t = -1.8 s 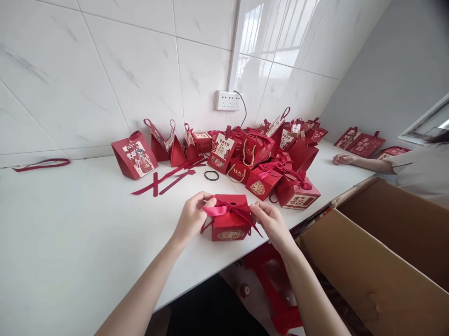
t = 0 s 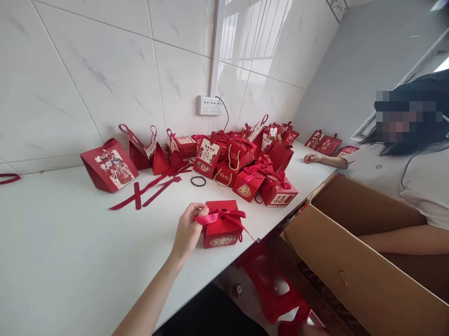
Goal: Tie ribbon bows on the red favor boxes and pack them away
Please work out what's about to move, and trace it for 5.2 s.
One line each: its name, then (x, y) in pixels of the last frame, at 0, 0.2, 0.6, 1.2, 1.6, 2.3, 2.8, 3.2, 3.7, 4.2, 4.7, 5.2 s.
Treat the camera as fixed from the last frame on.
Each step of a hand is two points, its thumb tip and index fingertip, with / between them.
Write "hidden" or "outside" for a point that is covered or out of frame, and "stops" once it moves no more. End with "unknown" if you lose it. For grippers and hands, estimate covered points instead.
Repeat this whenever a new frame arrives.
left hand: (209, 207)/(207, 211) (211, 209)/(208, 215) (209, 214)/(205, 224) (215, 210)/(207, 203) (226, 212)/(217, 202) (229, 211)/(219, 207) (229, 212)/(218, 206) (220, 206)/(207, 198) (214, 203)/(209, 215) (211, 208)/(208, 215) (214, 208)/(206, 211) (215, 211)/(212, 207)

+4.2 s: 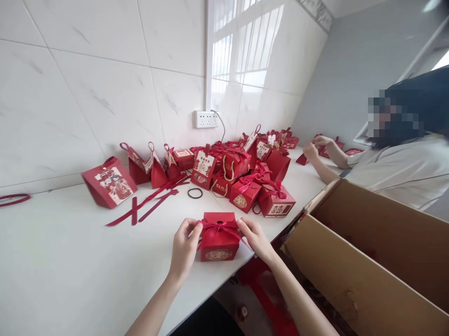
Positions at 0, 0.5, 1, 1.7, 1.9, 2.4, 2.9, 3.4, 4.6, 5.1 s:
left hand: (202, 223)/(200, 230) (204, 222)/(198, 226) (205, 226)/(203, 222) (211, 228)/(205, 238) (211, 228)/(202, 239) (209, 226)/(199, 230) (209, 225)/(204, 220) (223, 221)/(217, 207) (226, 228)/(217, 213) (225, 227)/(216, 217)
right hand: (236, 219)/(241, 234) (299, 164)/(293, 166) (234, 217)/(242, 233) (239, 221)/(239, 235) (239, 222)/(238, 235) (238, 221)/(236, 234) (249, 217)/(242, 232) (210, 247)/(210, 236) (252, 231)/(251, 234) (247, 238)/(253, 258)

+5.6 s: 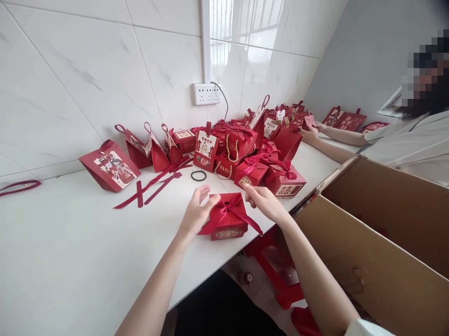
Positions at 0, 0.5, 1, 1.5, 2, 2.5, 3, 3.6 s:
red favor box with satin bow and gold emblem: (228, 217) (229, 216) (231, 215) (228, 217) (241, 227) (445, 312) outside (415, 250)
left hand: (218, 194)/(210, 187) (217, 198)/(211, 210) (213, 200)/(210, 212) (208, 195)/(209, 201) (238, 245)/(230, 218) outside/(407, 242) outside (427, 275)/(405, 252)
right hand: (246, 184)/(252, 202) (242, 195)/(251, 208) (251, 200)/(254, 215) (268, 199)/(252, 205) (260, 252)/(258, 200) outside outside (445, 282)/(438, 245)

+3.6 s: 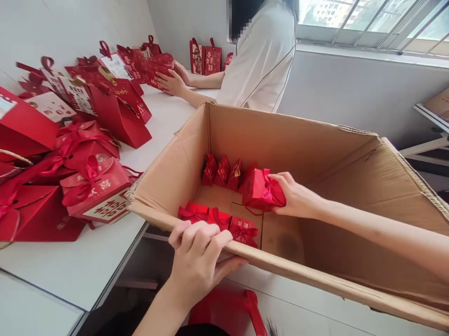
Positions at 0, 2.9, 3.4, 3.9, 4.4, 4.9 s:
left hand: (245, 255)/(230, 236) outside outside unknown

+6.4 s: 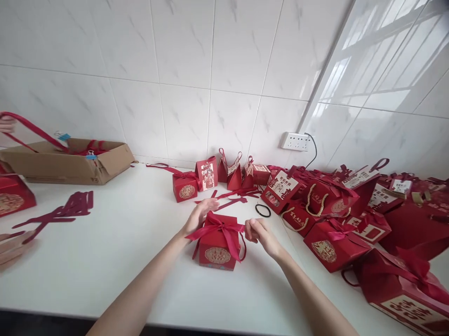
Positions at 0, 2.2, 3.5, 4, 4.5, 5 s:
red favor box with bow and cord handles: (220, 243) (231, 245) (227, 219) (229, 220) (233, 221) (233, 221)
left hand: (207, 197)/(218, 199) (222, 222)/(216, 203) (231, 217)/(220, 205) (231, 219)/(220, 204) (227, 217)/(225, 213) (222, 214)/(224, 211)
right hand: (247, 217)/(252, 237) (244, 218)/(250, 232) (231, 240)/(238, 259) (243, 230)/(253, 241) (243, 223)/(249, 226) (243, 228)/(249, 232)

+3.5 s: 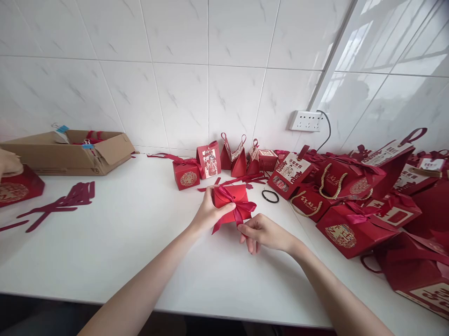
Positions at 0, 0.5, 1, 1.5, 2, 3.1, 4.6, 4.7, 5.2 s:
red favor box with bow and cord handles: (231, 204) (232, 206) (237, 206) (237, 206) (235, 208) (241, 226) (247, 234) (248, 235) (257, 248)
left hand: (234, 202)/(222, 190) (235, 203)/(222, 189) (230, 202)/(228, 198) (224, 199)/(226, 196) (219, 198)/(219, 197) (226, 199)/(220, 205) (238, 210)/(237, 208) (240, 215)/(239, 209) (241, 216)/(240, 214)
right hand: (235, 226)/(243, 246) (248, 215)/(260, 227) (248, 208)/(254, 211) (248, 213)/(254, 217) (245, 215)/(251, 216) (258, 199)/(259, 204) (245, 250)/(237, 249) (249, 248)/(240, 245) (255, 275)/(245, 274)

